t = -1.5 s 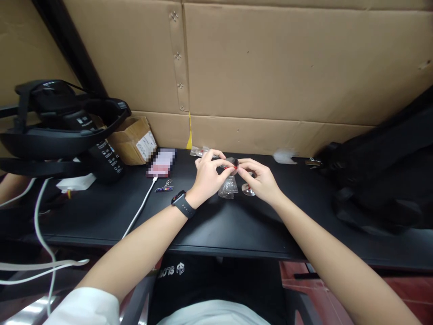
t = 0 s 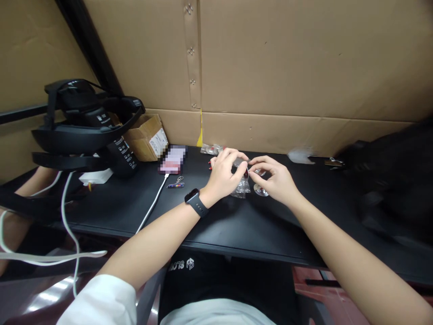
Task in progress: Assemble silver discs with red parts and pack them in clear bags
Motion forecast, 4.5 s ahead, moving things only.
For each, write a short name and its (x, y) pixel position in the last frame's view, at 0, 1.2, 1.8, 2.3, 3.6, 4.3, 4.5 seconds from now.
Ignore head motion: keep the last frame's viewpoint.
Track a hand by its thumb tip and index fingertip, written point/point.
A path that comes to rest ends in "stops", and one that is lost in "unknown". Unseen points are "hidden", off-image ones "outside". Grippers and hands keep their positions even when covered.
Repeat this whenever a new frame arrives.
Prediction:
silver disc with red part: (260, 190) (260, 188) (251, 170) (250, 170) (255, 166) stops
left hand: (246, 164)/(249, 164) (242, 169)/(243, 173) (245, 168)/(246, 170) (244, 170)/(246, 172) (242, 164)/(238, 155) (212, 160)/(205, 152) (211, 160)/(205, 152)
right hand: (249, 172)/(249, 174) (259, 185)/(262, 189) (254, 170)/(253, 171) (253, 171)/(248, 161) (251, 176)/(251, 160) stops

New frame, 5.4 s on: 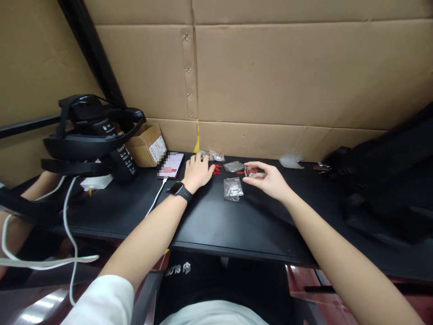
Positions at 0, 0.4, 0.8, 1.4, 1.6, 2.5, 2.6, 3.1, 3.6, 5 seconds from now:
silver disc with red part: (245, 172) (255, 180) (254, 182) (257, 178) (256, 177) (261, 189) (261, 191) (251, 188) hidden hidden
silver disc with red part: (248, 172) (259, 179) (258, 181) (261, 178) (261, 177) (265, 186) (264, 188) (253, 186) hidden hidden
clear plastic bag: (233, 189) (237, 187) (231, 176) (236, 183) (237, 183) (244, 184) (245, 184) (244, 182) (244, 184) (238, 182)
left hand: (213, 166)/(209, 161) (243, 197)/(236, 171) (221, 176)/(227, 163) (231, 191)/(231, 180) (231, 191)/(232, 186) (245, 204)/(254, 199) (244, 203)/(254, 199) (242, 205)/(252, 201) (237, 206)/(251, 203) (235, 183)/(235, 179)
right hand: (243, 180)/(244, 166) (253, 189)/(247, 177) (252, 189)/(246, 178) (254, 188)/(249, 173) (254, 186)/(250, 172) (261, 199)/(262, 193) (260, 198)/(264, 193) (253, 198)/(256, 192) (246, 183)/(244, 176) (243, 181)/(241, 179)

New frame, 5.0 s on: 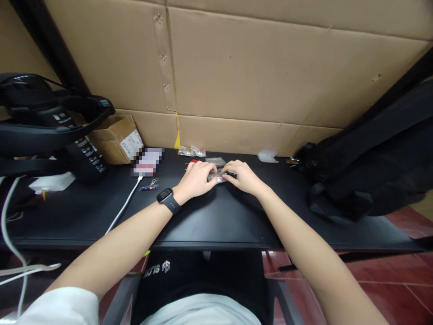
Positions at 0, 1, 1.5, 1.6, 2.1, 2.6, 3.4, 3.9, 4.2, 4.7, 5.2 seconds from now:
silver disc with red part: hidden (215, 173) (214, 177) (215, 175) (226, 152) (207, 154) hidden hidden hidden hidden hidden
clear plastic bag: (217, 178) (215, 173) (213, 177) (214, 175) (225, 151) (207, 154) (212, 153) stops
silver disc: hidden hidden hidden hidden (231, 170) (231, 170) (235, 172) (235, 171) (234, 168) (225, 166) (216, 166)
left hand: (215, 179)/(215, 175) (205, 174)/(208, 163) (205, 178)/(208, 164) (205, 177)/(208, 163) (216, 178)/(217, 169) (196, 166)/(198, 157) (196, 167)/(200, 158) (192, 172)/(191, 171) (191, 178)/(190, 178) (207, 168)/(205, 166) (213, 167)/(215, 168)
right hand: (223, 177)/(221, 175) (220, 176)/(221, 167) (221, 177)/(219, 167) (220, 177)/(218, 167) (228, 153)/(232, 146) (219, 155)/(220, 153) (232, 179)/(231, 172) (235, 177)/(233, 169) (233, 175)/(231, 166) (220, 175)/(221, 161) (213, 176)/(216, 159)

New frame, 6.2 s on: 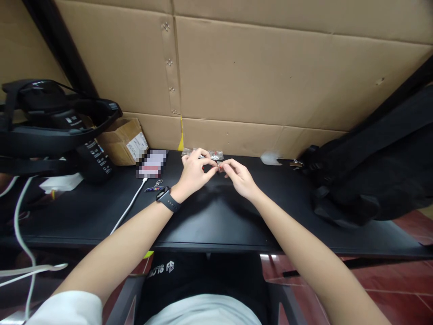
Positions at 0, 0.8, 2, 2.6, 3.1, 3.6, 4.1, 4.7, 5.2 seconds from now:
silver disc: (219, 167) (216, 183) (217, 188) (217, 188) (217, 188) (217, 188) (217, 188) (218, 186) (221, 170)
silver disc: hidden hidden (237, 175) (229, 167) (218, 166) (220, 167) (217, 174) (209, 165) (218, 170)
small red part: (221, 168) (218, 180) (218, 185) (218, 185) (218, 185) (218, 185) (218, 185) (220, 182) (223, 170)
small red part: hidden hidden (203, 164) (207, 168) (213, 167) (220, 168) (220, 173) (206, 164) hidden
left hand: (217, 168)/(216, 169) (210, 169)/(212, 167) (199, 176)/(203, 174) (208, 169)/(208, 168) (219, 167)/(219, 168) (218, 168)/(217, 169) (219, 175)/(219, 175) (205, 166)/(206, 169) (217, 169)/(216, 170)
right hand: (223, 166)/(220, 170) (220, 177)/(220, 180) (237, 180)/(233, 175) (228, 175)/(226, 165) (216, 177)/(219, 162) (222, 169)/(221, 172) (223, 171)/(223, 174) (219, 184)/(220, 186) (219, 168)/(222, 170)

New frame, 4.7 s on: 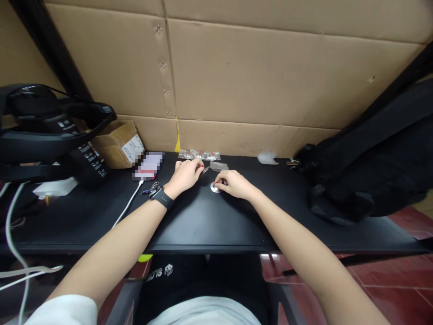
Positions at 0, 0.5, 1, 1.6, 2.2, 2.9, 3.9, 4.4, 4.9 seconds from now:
silver disc: (215, 187) (217, 171) (218, 169) (237, 159) (235, 170) (233, 182) (221, 185) hidden hidden
silver disc: (206, 166) (214, 171) (216, 169) (234, 159) (232, 171) (231, 184) (219, 186) hidden hidden
small red part: (217, 183) (219, 171) (222, 169) (241, 160) (237, 169) (233, 183) (221, 184) hidden hidden
small red part: (202, 165) hidden hidden (231, 161) hidden hidden hidden hidden hidden
clear plastic bag: (219, 166) hidden hidden (220, 170) (219, 178) (218, 177) (215, 181) (217, 184) (218, 183)
left hand: (202, 167)/(203, 170) (214, 169)/(212, 171) (215, 171)/(215, 174) (219, 184)/(218, 177) (218, 195)/(218, 189) (215, 204)/(225, 192) (211, 207)/(223, 198) (210, 203)/(217, 198) (209, 185)/(213, 180)
right hand: (217, 185)/(217, 186) (215, 169)/(218, 171) (214, 178)/(214, 163) (232, 166)/(233, 154) (229, 180)/(227, 166) (233, 194)/(238, 191) (224, 190)/(222, 182) (219, 179)/(219, 175) (228, 183)/(225, 180)

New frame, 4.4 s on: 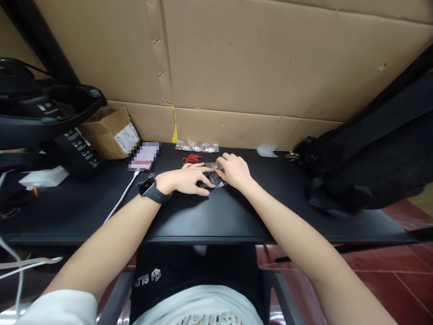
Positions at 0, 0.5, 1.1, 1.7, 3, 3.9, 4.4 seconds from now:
clear plastic bag: (215, 176) (216, 175) (212, 168) (209, 164) (224, 149) stops
clear plastic bag: hidden hidden hidden hidden hidden (266, 151) (210, 161)
left hand: (207, 195)/(215, 191) (207, 177)/(211, 172) (206, 169)/(202, 169) (204, 168)/(206, 153) (197, 166)/(200, 158) (192, 161)/(194, 154) (189, 161)/(193, 155)
right hand: (217, 171)/(217, 167) (226, 176)/(223, 172) (220, 170)/(217, 163) (217, 168)/(214, 159) (227, 154)/(225, 154) (257, 158)/(261, 156) (213, 172)/(205, 164)

